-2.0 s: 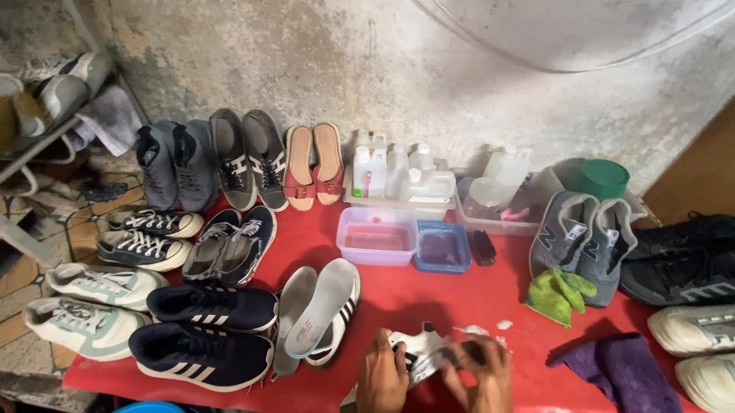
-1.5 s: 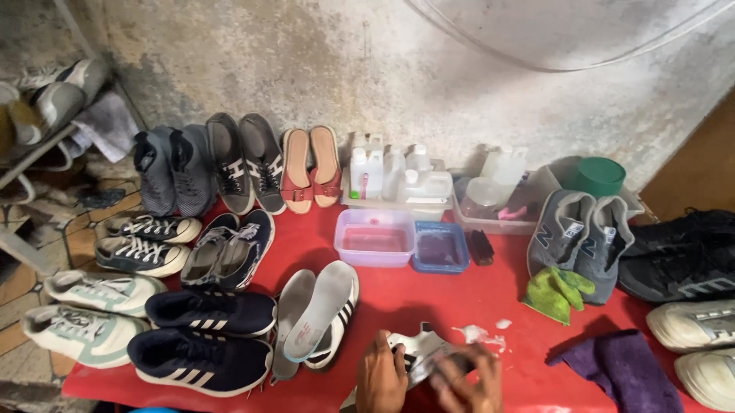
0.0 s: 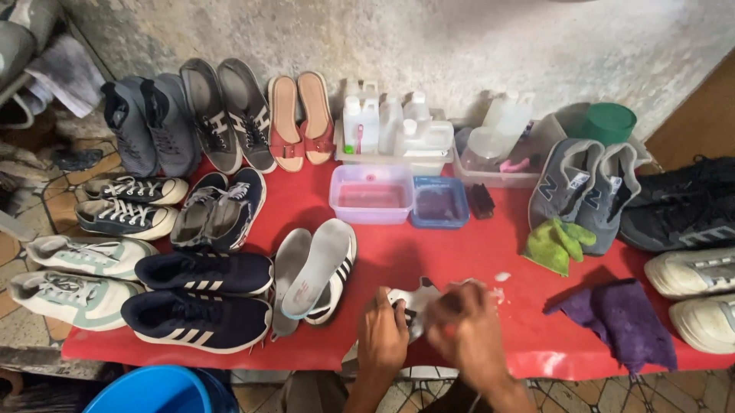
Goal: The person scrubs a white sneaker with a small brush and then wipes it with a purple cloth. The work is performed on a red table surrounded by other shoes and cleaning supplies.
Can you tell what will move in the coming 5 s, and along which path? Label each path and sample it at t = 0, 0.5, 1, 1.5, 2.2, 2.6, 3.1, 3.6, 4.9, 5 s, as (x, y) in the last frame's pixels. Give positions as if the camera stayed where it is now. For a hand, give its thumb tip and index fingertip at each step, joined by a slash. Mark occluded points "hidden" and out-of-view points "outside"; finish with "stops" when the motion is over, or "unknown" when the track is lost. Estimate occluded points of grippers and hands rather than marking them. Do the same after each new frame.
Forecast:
small dark scrubbing brush: (449, 307) (465, 295) (462, 303) (459, 307) (452, 302) (454, 298) (454, 299) (459, 302) (474, 300) (469, 298)
right hand: (424, 317)/(427, 299) (439, 316)/(444, 290) (440, 320)/(440, 304) (436, 321)/(436, 299) (434, 314)/(434, 299) (428, 309)/(430, 299) (427, 315)/(430, 301) (432, 316)/(432, 300) (452, 306)/(451, 288) (445, 306)/(444, 290)

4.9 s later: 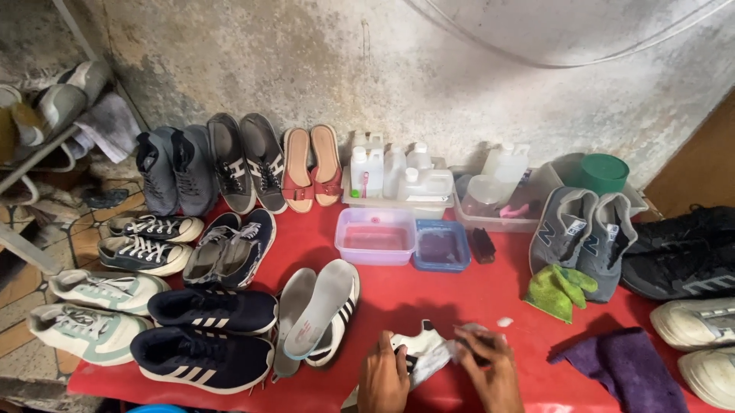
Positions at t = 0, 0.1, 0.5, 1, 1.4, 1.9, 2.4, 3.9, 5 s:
small dark scrubbing brush: (477, 346) (471, 344) (461, 344) (458, 344) (440, 355) (441, 357) (452, 353) (528, 356) (530, 359)
purple cloth: (622, 366) (622, 366) (622, 366) (622, 366) (622, 366) (622, 366) (622, 366) (622, 366) (583, 377)
left hand: (402, 348)/(396, 340) (403, 347)/(396, 339) (403, 346)/(396, 338) (403, 345)/(397, 338) (403, 345)/(396, 339) (403, 345)/(396, 341) (402, 343)/(396, 338) (400, 343)/(388, 335) (384, 355)/(374, 346)
right hand: (455, 353)/(453, 334) (448, 352)/(447, 335) (440, 350)/(437, 337) (437, 352)/(435, 338) (428, 360)/(430, 351) (428, 364)/(426, 350) (428, 362)/(430, 346) (496, 368)/(538, 340) (611, 385)/(593, 356)

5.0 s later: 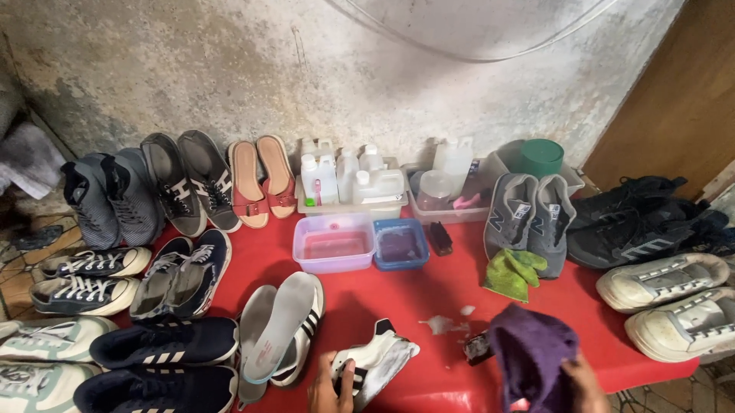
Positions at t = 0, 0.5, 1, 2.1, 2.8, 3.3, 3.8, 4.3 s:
white sneaker with black stripes: (363, 369) (361, 377) (380, 372) (369, 365) stops
purple cloth: (534, 356) (482, 355) (438, 354) (411, 350) (411, 364) (408, 366) (415, 355) (420, 363)
left hand: (350, 365)/(341, 357) (347, 375)/(337, 367) (369, 365)/(355, 353) (365, 337)/(361, 333) (365, 339)/(364, 344) stops

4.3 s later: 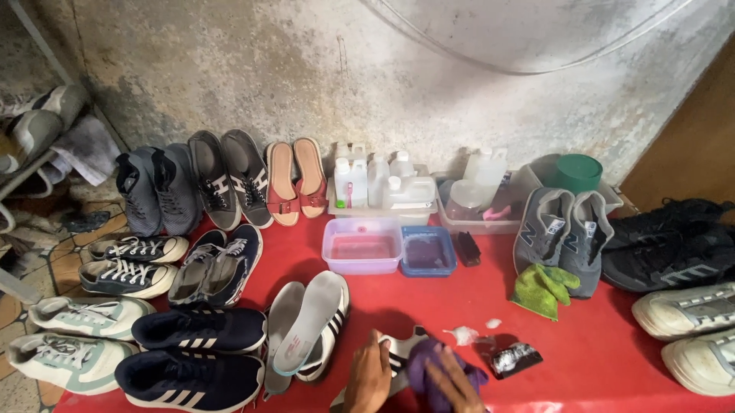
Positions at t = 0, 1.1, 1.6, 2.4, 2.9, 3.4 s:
purple cloth: (442, 371) (428, 373) (429, 376) (441, 370) (432, 387) (432, 383)
right hand: (439, 394)/(429, 362) (411, 390)/(409, 367) (429, 374)/(425, 370) (432, 358)/(423, 356) (438, 393)/(420, 375) (428, 382)/(414, 371)

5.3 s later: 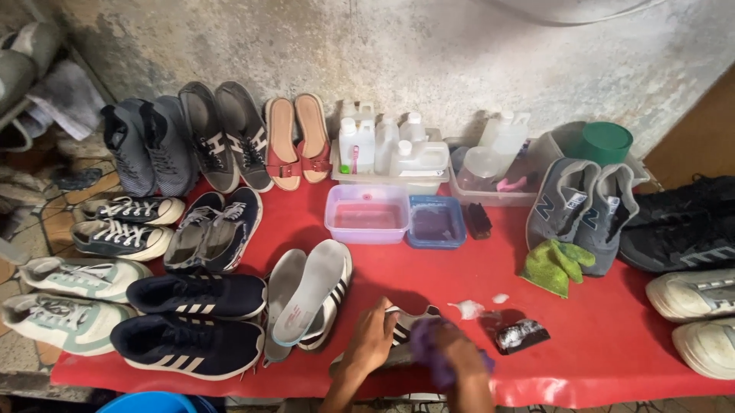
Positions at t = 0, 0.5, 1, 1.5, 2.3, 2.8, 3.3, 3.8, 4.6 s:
white sneaker with black stripes: (393, 341) (399, 347) (404, 347) (404, 344) (419, 359) (415, 367) (410, 366) (409, 366) (420, 365)
purple cloth: (446, 348) (456, 384) (627, 343) stops
left hand: (395, 315)/(390, 322) (398, 317)/(389, 326) (399, 320)/(394, 322) (389, 327)/(392, 328) (413, 400)/(406, 399) (394, 348)/(365, 333) (367, 353)/(360, 346) (360, 359)/(368, 359) (422, 365)/(402, 345)
right hand: (447, 378)/(429, 340) (447, 364)/(438, 347) (584, 338)/(624, 306) (471, 379)/(469, 367) (463, 359)/(450, 328) (441, 357)/(449, 336) (439, 357)/(450, 335) (438, 357)/(446, 335) (530, 342)/(542, 343)

